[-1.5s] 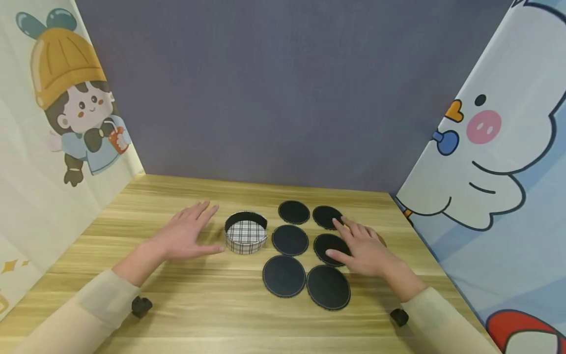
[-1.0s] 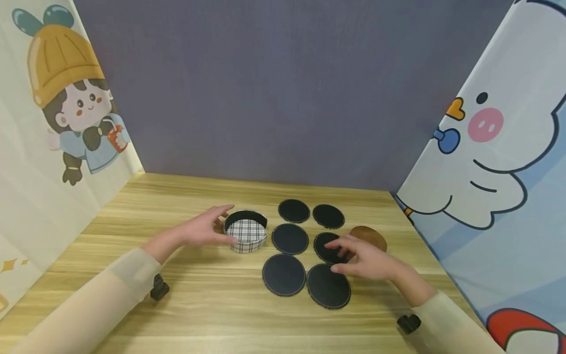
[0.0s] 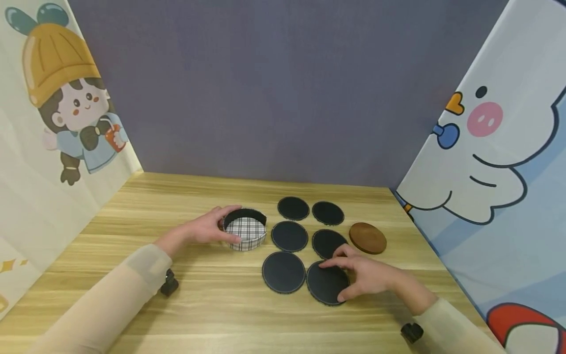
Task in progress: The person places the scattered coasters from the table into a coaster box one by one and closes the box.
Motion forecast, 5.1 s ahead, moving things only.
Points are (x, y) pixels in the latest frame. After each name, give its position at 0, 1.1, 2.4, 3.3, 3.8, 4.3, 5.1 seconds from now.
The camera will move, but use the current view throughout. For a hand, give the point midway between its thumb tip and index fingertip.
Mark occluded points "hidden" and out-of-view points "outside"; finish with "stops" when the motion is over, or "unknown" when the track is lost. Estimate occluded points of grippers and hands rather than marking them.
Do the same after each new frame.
round black coaster: (328, 282) (326, 290) (331, 277) (294, 236) (275, 222) (259, 219) (248, 224)
right hand: (332, 285) (339, 290) (331, 282) (292, 239) (274, 224) (258, 224) (248, 224)

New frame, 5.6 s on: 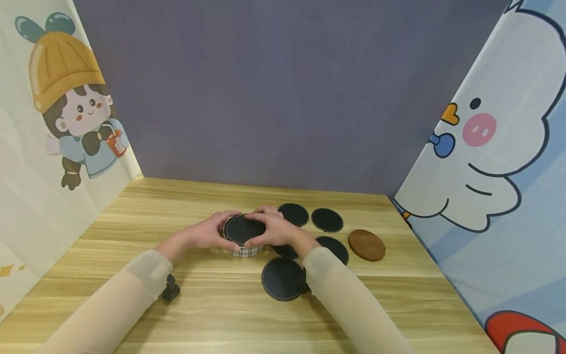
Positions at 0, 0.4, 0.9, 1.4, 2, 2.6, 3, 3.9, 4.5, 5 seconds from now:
round black coaster: (283, 279) (283, 279) (283, 279) (283, 279) (283, 279) (283, 279) (278, 280) (260, 282) stops
right hand: (246, 230) (246, 231) (247, 231) (252, 230) (288, 244) (301, 280) (298, 286) (281, 300) (262, 291) (254, 292)

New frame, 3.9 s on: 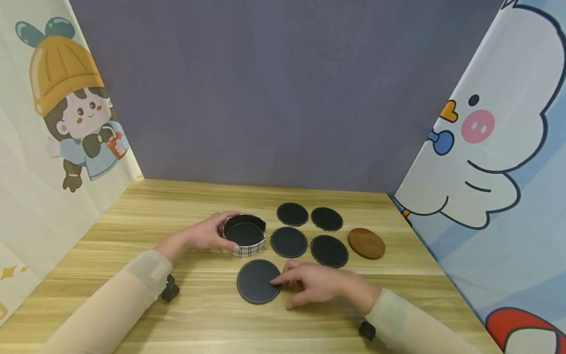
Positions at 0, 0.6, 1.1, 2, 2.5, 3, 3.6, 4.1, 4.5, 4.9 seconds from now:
round black coaster: (259, 281) (258, 282) (258, 283) (269, 282) (280, 262) (279, 243) (263, 229) (249, 229) stops
right hand: (280, 298) (261, 290) (254, 291) (266, 288) (278, 264) (276, 246) (261, 231) (247, 230) stops

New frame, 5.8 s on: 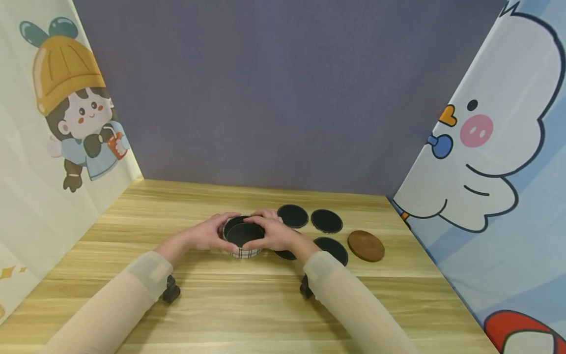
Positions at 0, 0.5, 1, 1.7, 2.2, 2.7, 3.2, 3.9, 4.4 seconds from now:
round black coaster: (332, 250) (332, 250) (332, 250) (331, 254) (331, 253) (331, 254) (333, 262) (331, 271) (330, 273)
right hand: (245, 234) (261, 233) (295, 237) (328, 254) (329, 258) (328, 258) (329, 267) (334, 273) (336, 275)

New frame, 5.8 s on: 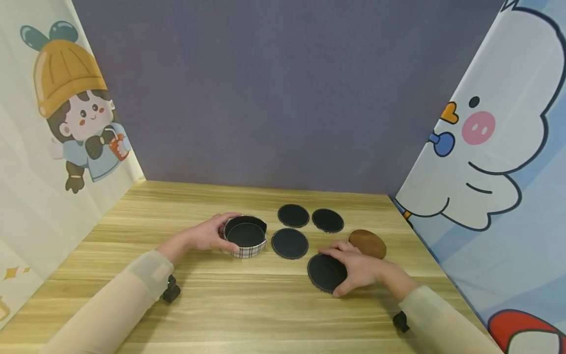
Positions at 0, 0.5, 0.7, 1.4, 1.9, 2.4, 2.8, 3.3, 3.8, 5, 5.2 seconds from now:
round black coaster: (328, 272) (328, 272) (328, 272) (316, 259) (299, 249) (281, 238) (266, 230) (250, 230) (246, 231) stops
right hand: (329, 274) (329, 275) (329, 275) (316, 260) (299, 249) (281, 237) (266, 230) (250, 230) stops

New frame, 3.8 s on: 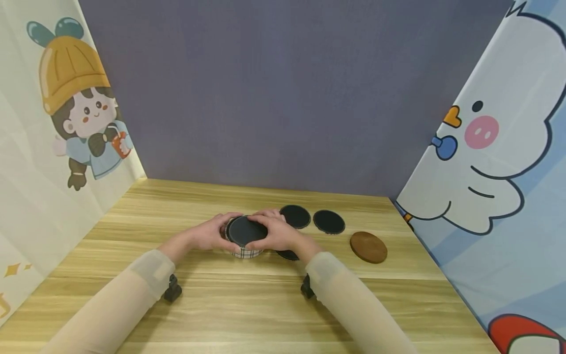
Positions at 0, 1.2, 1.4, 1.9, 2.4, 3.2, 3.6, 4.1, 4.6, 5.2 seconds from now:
round black coaster: (288, 253) (288, 253) (288, 253) (288, 253) (293, 244) (298, 258) (299, 265) (296, 264) stops
right hand: (248, 232) (248, 233) (249, 233) (269, 237) (294, 248) (301, 267) (299, 275) (294, 275) (298, 265) (292, 263)

